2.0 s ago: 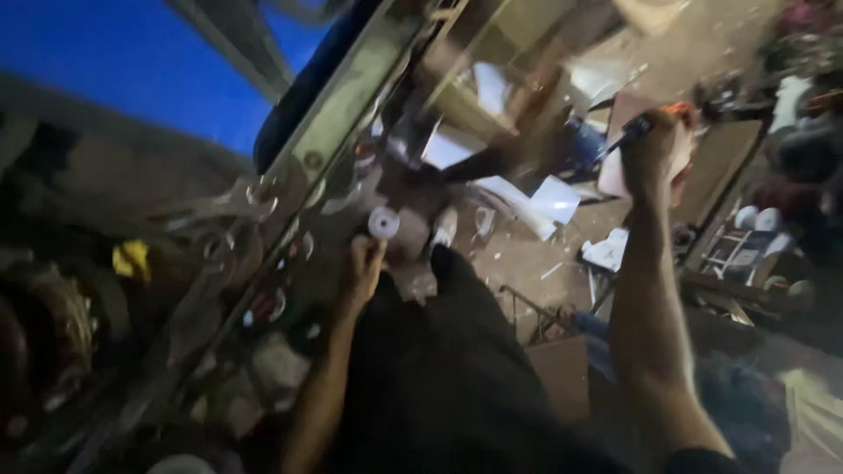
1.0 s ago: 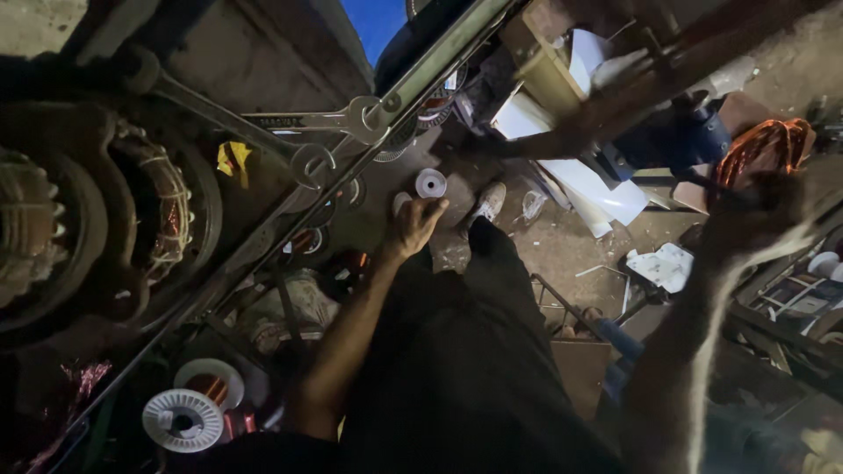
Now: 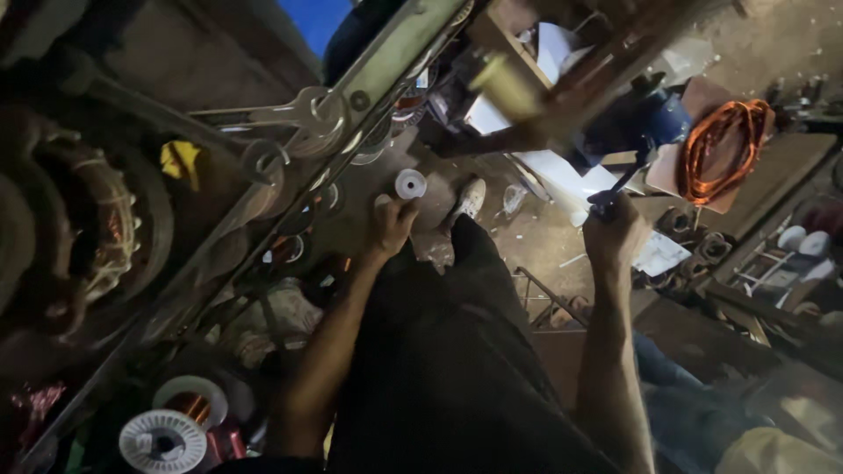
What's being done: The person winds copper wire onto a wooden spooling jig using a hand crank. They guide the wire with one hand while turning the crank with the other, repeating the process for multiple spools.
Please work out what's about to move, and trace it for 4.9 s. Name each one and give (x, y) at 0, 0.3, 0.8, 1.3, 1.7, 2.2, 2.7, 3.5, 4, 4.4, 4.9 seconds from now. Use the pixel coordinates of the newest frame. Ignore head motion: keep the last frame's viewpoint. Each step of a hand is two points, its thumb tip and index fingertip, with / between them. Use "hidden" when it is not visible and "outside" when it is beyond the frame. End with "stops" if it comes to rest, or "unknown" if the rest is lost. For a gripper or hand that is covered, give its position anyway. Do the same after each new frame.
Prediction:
wooden winding jig with yellow bobbins and copper coil: (606, 66) (608, 76) (608, 69) (623, 73) (620, 58) (613, 90) (605, 84) (646, 39) (628, 72) (618, 92) (610, 63)
dark metal hand crank: (616, 188) (668, 178) (674, 132) (611, 176) (664, 179) (640, 156) (603, 179) (675, 142) (616, 187) (667, 170) (661, 144)
right hand: (603, 206)/(596, 199) (701, 189)/(704, 174) (671, 133)/(671, 130) (591, 201)/(586, 194) (668, 189)/(690, 181) (652, 167)/(677, 137) (571, 202)/(578, 203) (673, 132)/(670, 133) (592, 211)/(592, 213) (722, 158)/(711, 169) (649, 137)/(646, 145)

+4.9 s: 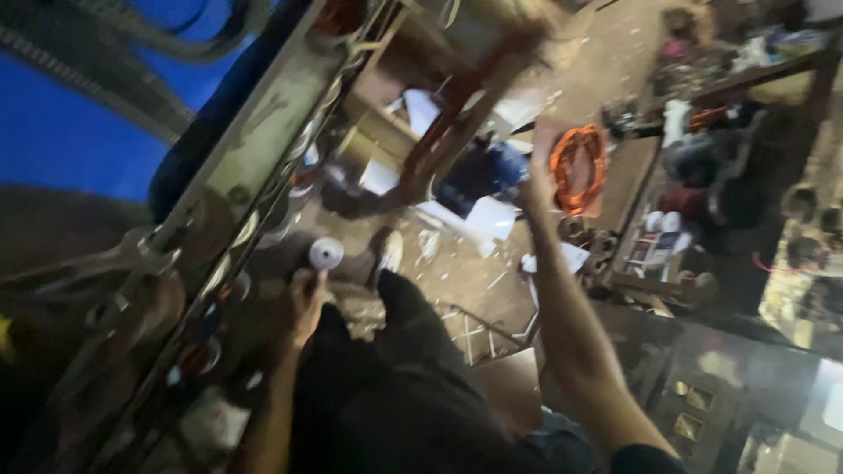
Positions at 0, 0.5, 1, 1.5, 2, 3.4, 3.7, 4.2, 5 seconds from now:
wooden winding jig with yellow bobbins and copper coil: (468, 112) (456, 120) (466, 108) (454, 130) (465, 110) hidden hidden (462, 119) (462, 119)
dark metal hand crank: (529, 169) (500, 213) (547, 187) (478, 167) hidden hidden hidden hidden (521, 165)
left hand: (323, 272)/(319, 282) (320, 273)/(317, 286) (320, 276)/(320, 286) (318, 271)/(321, 281) (326, 273)/(332, 255) (317, 313)/(308, 293) (311, 324)/(302, 309) (235, 320)/(238, 287) (239, 305)/(242, 287)
right hand: (518, 165)/(519, 172) (483, 238)/(487, 240) (556, 190)/(571, 165) (458, 147)/(474, 133) (455, 142)/(466, 129) (421, 245)/(420, 223) (278, 295)/(266, 281) (244, 306)/(247, 299) (286, 310)/(286, 304)

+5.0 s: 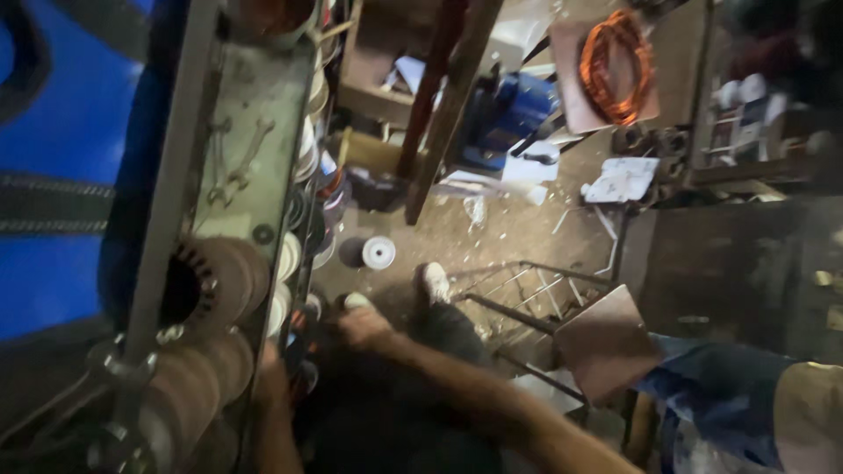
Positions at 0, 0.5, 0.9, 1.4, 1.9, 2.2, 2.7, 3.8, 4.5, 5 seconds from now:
wooden winding jig with yellow bobbins and copper coil: (450, 92) (450, 92) (450, 92) (456, 79) (446, 74) (438, 146) (427, 73) (397, 46) (412, 51) outside
left hand: (293, 339)/(289, 322) (308, 328)/(302, 317) (359, 312)/(359, 300) (378, 226)/(367, 212) (369, 228)/(367, 232) (362, 214)/(346, 207) (268, 145)/(261, 130) (263, 49)/(243, 47) (250, 53)/(239, 52) (345, 43)/(343, 47)
right hand: (336, 331)/(334, 324) (417, 322)/(400, 301) (532, 186)/(517, 190) (486, 35)/outside (543, 16)/outside (476, 39)/(472, 27) (458, 31)/outside (433, 39)/(453, 4) (444, 55)/(462, 24) (396, 62)/outside

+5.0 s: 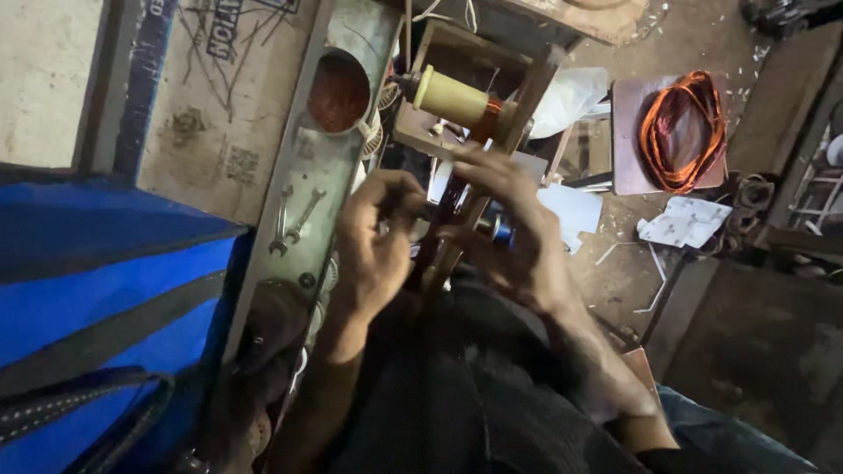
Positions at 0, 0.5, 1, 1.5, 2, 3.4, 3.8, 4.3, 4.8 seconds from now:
left hand: (418, 198)/(416, 194) (444, 192)/(445, 186) (503, 237)/(516, 226) (512, 240)/(515, 227) (509, 243)/(513, 229) (495, 194)/(501, 173) (493, 196)/(502, 182) (513, 193)/(508, 178) (492, 189)/(487, 163)
right hand: (459, 229)/(474, 174) (491, 236)/(491, 229) (515, 249)/(512, 235) (531, 240)/(531, 213) (523, 244)/(525, 219) (540, 182)/(538, 179) (524, 195)/(523, 186) stops

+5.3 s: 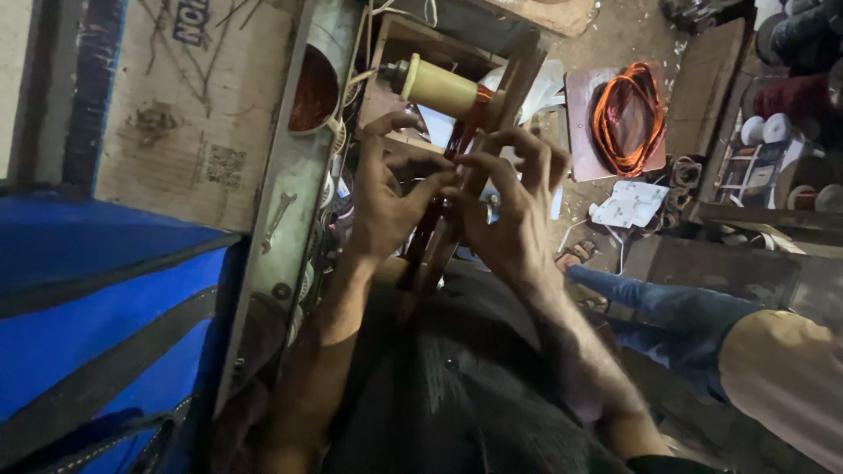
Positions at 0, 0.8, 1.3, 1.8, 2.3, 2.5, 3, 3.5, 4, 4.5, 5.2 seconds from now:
wooden winding jig with yellow bobbins and copper coil: (468, 178) (468, 178) (473, 180) (467, 178) (492, 158) (465, 181) (465, 174) (426, 271) (457, 219) (455, 172) (394, 426)
dark metal hand crank: hidden hidden hidden (525, 243) (516, 231) (521, 244) (516, 247) (518, 299) (555, 250) (535, 216) (536, 362)
left hand: (446, 173)/(410, 117) (431, 169)/(403, 146) (452, 201)/(435, 168) (383, 260)/(370, 239) (391, 323)/(389, 315) (376, 345)/(374, 339) (362, 376)/(368, 372) (365, 360)/(370, 359) (361, 346)/(367, 344) (364, 356)/(367, 361) (362, 352)/(370, 350)
right hand: (450, 189)/(463, 167) (450, 206)/(469, 175) (526, 166)/(529, 156) (519, 235)/(524, 203) (490, 223)/(511, 201) (496, 244)/(529, 221) (496, 263)/(537, 236) (543, 295)/(542, 286) (583, 172)/(582, 190) (522, 194)/(529, 191) (659, 427)/(667, 400)

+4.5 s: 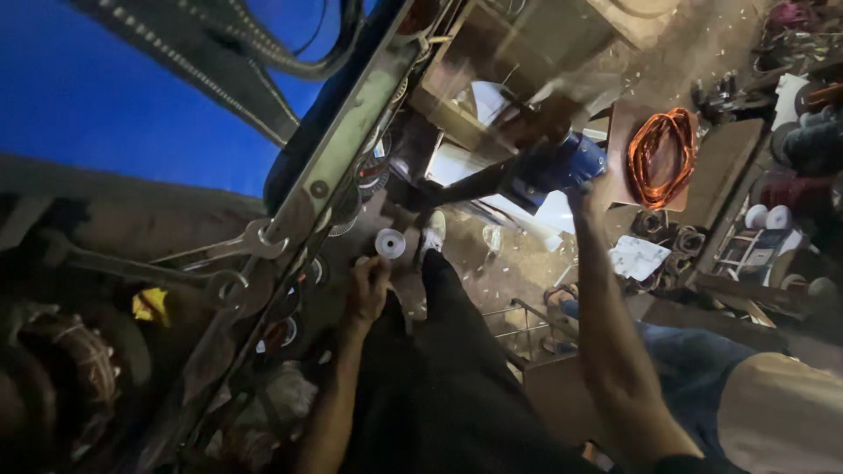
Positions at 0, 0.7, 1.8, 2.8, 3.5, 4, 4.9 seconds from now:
wooden winding jig with yellow bobbins and copper coil: (533, 112) (532, 139) (532, 139) (538, 95) (533, 130) (520, 116) (532, 119)
dark metal hand crank: (586, 182) (618, 210) (618, 210) (570, 193) (574, 223) (604, 164) (600, 212)
left hand: (387, 259)/(383, 272) (385, 255)/(386, 266) (382, 257)/(381, 267) (376, 254)/(377, 261) stops
right hand: (579, 160)/(585, 162) (740, 258)/(744, 249) outside (560, 201)/(586, 172) (578, 230)/(579, 240) (610, 155)/(614, 158) (631, 193)/(629, 209)

